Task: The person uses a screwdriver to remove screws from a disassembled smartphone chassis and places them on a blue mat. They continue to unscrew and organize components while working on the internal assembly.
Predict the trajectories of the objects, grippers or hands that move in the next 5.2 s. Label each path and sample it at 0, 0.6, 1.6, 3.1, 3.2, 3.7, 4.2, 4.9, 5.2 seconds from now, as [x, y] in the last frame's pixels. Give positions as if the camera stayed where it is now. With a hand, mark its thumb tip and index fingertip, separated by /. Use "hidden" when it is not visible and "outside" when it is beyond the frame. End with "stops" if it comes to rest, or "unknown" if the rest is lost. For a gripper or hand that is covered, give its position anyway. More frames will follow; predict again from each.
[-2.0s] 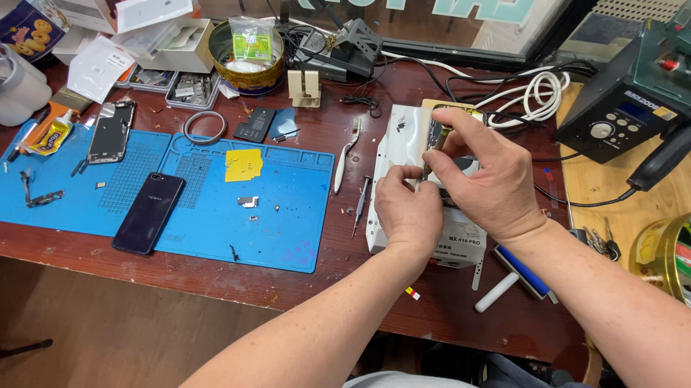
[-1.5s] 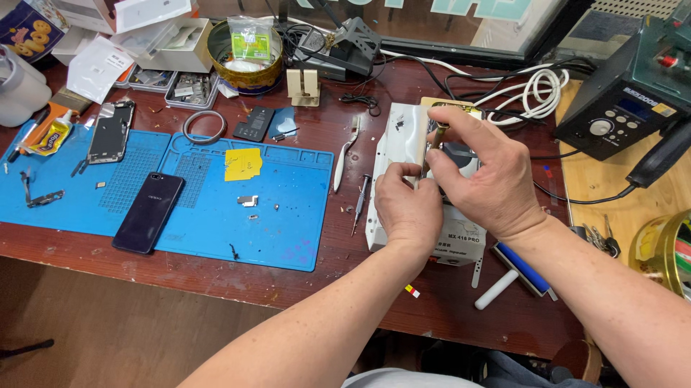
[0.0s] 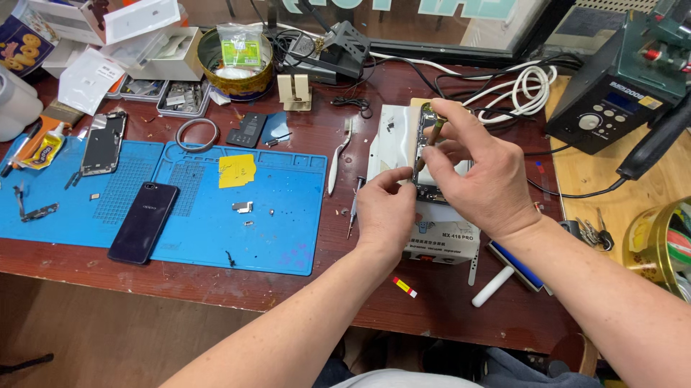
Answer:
brass precision screwdriver: [431, 140] [437, 141] [448, 180] [478, 197] [499, 190] [378, 140] [248, 192] [230, 206] [230, 207]
left hand: [411, 186]/[414, 172] [415, 187]/[415, 173] [408, 178]/[410, 167] [409, 203]/[401, 163] [410, 200]/[395, 162] [336, 201]/[340, 203] [200, 226]/[207, 210] [188, 231]/[201, 228] [185, 233]/[200, 225]
right hand: [428, 152]/[436, 104] [446, 129]/[457, 94] [447, 158]/[430, 159] [455, 204]/[463, 183] [472, 189]/[479, 178] [379, 141]/[378, 135] [237, 194]/[248, 190] [219, 212]/[226, 211] [218, 211]/[225, 210]

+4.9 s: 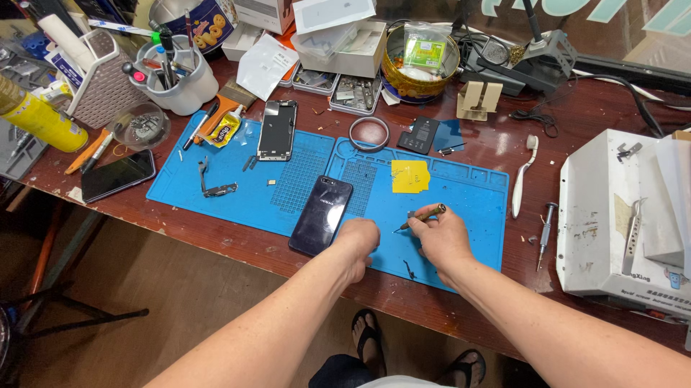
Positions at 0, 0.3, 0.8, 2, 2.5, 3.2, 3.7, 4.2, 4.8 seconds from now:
brass precision screwdriver: [421, 217] [422, 217] [475, 177] outside outside outside outside outside outside
left hand: [376, 235]/[382, 233] [374, 237]/[378, 229] [400, 185]/[408, 186] outside outside outside outside outside outside
right hand: [410, 221]/[415, 220] [411, 220]/[415, 219] [471, 170]/[469, 173] outside outside outside outside outside outside

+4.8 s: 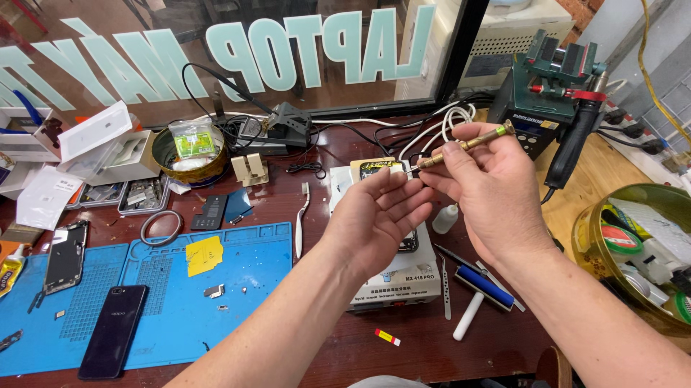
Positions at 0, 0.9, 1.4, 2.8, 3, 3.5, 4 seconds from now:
brass precision screwdriver: [464, 147] [505, 168] [508, 172] [421, 160] [421, 160] [417, 164] [416, 165]
open smartphone chassis: [389, 207] [384, 205] [381, 194] [351, 197] stops
left hand: [386, 172]/[400, 179] [357, 195]/[409, 196] [357, 200]/[398, 177] [349, 193]/[356, 184] [353, 193]/[363, 183] stops
right hand: [452, 146]/[453, 132] [505, 159]/[510, 151] [506, 165]/[510, 158] [406, 165]/[440, 127] [409, 167]/[442, 128] [404, 169]/[434, 132] [402, 170]/[434, 128]

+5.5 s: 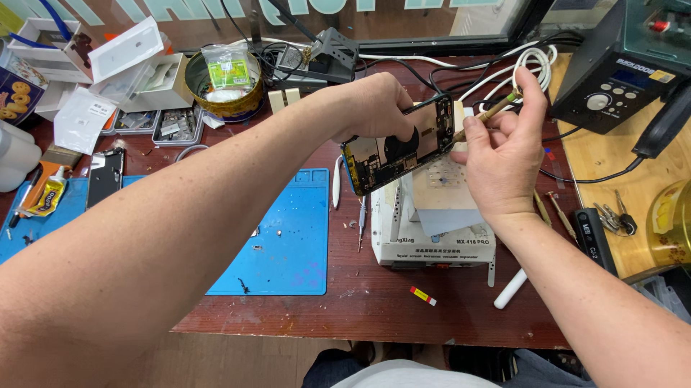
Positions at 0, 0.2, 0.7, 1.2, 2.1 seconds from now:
brass precision screwdriver: [488, 114] [488, 114] [488, 114] [487, 114] [453, 113]
left hand: [407, 137]/[414, 122] [408, 136]/[413, 125] [406, 137]/[415, 126] [407, 138]/[416, 129] [404, 142]/[410, 137]
right hand: [470, 121]/[519, 69] [471, 120]/[520, 69] [471, 120]/[519, 70] [471, 119]/[517, 68] [451, 118]/[452, 74]

